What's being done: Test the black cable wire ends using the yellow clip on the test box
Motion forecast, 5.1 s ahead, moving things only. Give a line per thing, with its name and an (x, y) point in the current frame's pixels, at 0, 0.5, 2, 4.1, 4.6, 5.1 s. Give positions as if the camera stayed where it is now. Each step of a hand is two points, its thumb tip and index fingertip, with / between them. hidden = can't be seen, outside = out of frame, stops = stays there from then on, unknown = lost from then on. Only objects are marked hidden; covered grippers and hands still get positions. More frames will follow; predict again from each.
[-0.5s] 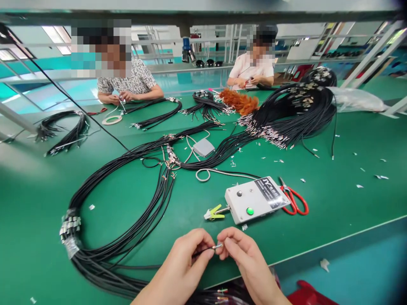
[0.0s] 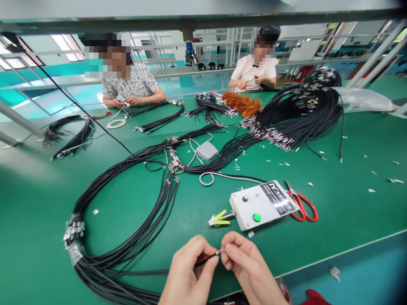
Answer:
black cable: (209, 258) (203, 252) (199, 232) (150, 190) hidden hidden
left hand: (215, 254)/(215, 268) (213, 249)/(211, 259) (205, 226)/(203, 237) (147, 180)/(149, 183) unknown
right hand: (225, 246)/(221, 250) (217, 245)/(215, 252) (226, 216)/(223, 219) unknown

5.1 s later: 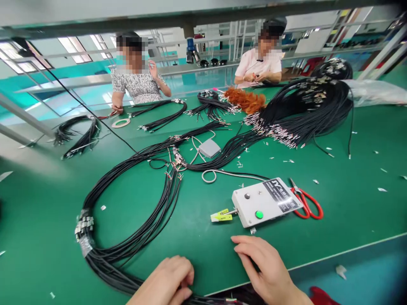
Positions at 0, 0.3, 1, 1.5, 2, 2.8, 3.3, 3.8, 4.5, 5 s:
black cable: hidden (196, 288) (209, 250) (209, 249) (209, 249) (211, 254) (209, 254) (202, 228) (202, 222) (203, 220)
right hand: (244, 253)/(235, 252) (244, 253)/(235, 252) (220, 255)/(220, 254) (221, 238)/(221, 244) (219, 240)/(217, 249) (219, 254)/(224, 263) (219, 254)/(223, 256) (225, 219)/(226, 216) (224, 218)/(225, 214) (271, 235)/(263, 234)

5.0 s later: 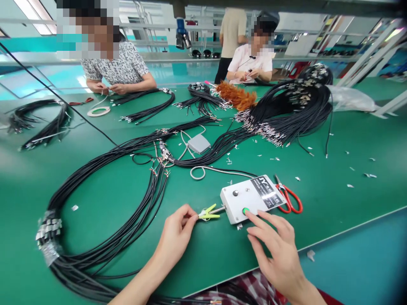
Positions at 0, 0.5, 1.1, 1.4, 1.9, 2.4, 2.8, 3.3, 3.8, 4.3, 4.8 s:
black cable: (190, 219) (173, 214) (186, 229) (187, 225) (189, 221) (190, 221) (188, 222) (106, 176) hidden hidden hidden
black cable: hidden hidden hidden hidden hidden hidden hidden hidden hidden (197, 282) (196, 251)
left hand: (199, 215)/(197, 224) (183, 209)/(177, 217) (195, 223)/(189, 231) (197, 220)/(192, 229) (197, 216)/(195, 224) (199, 215)/(196, 223) (196, 216)/(193, 224) (109, 159)/(106, 164) outside (186, 286)/(185, 286) (206, 250)/(206, 263)
right hand: (257, 231)/(249, 231) (251, 239)/(242, 241) (215, 214)/(212, 212) (212, 216)/(214, 213) (213, 211)/(216, 216) (230, 212)/(228, 208) (260, 223)/(254, 227) (247, 246)/(238, 248) (243, 246)/(235, 246) (222, 255)/(214, 263) (215, 239)/(209, 247)

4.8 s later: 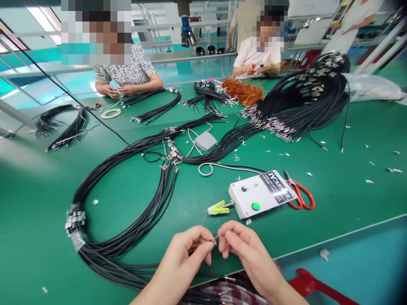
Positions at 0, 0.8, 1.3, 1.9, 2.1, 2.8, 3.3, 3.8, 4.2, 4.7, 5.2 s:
black cable: (206, 242) (204, 241) (205, 241) (203, 235) (203, 235) (199, 215) (201, 214) (198, 216) (163, 203) (182, 194) (182, 194)
left hand: (216, 242)/(217, 253) (214, 238)/(211, 248) (214, 239)/(218, 238) (209, 233)/(208, 245) (209, 230)/(207, 243) (210, 208)/(205, 217) (209, 210)/(206, 219) (205, 211)/(202, 219) (161, 182)/(158, 187) (214, 281)/(225, 273) (215, 265)/(215, 271)
right hand: (224, 231)/(219, 238) (218, 230)/(217, 236) (210, 233)/(214, 243) (218, 236)/(216, 235) (221, 223)/(222, 227) (224, 205)/(225, 209) (248, 207)/(242, 201) (268, 217)/(260, 213) (256, 251)/(248, 249) unknown

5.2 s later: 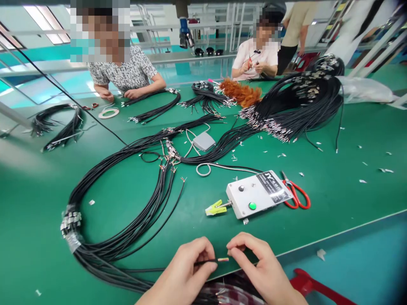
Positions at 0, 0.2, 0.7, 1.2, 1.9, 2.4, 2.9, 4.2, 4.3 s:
black cable: (209, 261) (205, 247) (200, 240) (199, 237) (198, 240) (201, 238) (193, 217) (197, 214) (197, 215)
left hand: (212, 264)/(212, 271) (214, 248)/(212, 256) (212, 237)/(212, 249) (210, 232)/(209, 242) (206, 227)/(204, 239) (206, 232)/(208, 247) (201, 212)/(200, 221) stops
right hand: (231, 248)/(228, 253) (220, 238)/(214, 245) (213, 224)/(215, 235) (216, 229)/(214, 237) (205, 235)/(211, 245) (213, 233)/(215, 240) (221, 207)/(221, 210) (219, 209)/(220, 210) (219, 210)/(220, 210)

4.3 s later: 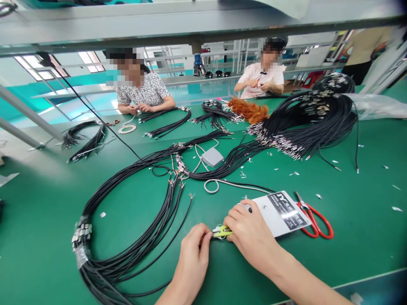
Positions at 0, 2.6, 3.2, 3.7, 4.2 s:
black cable: hidden hidden hidden (228, 280) (220, 276)
left hand: (209, 230)/(210, 244) (161, 226)/(165, 212) unknown

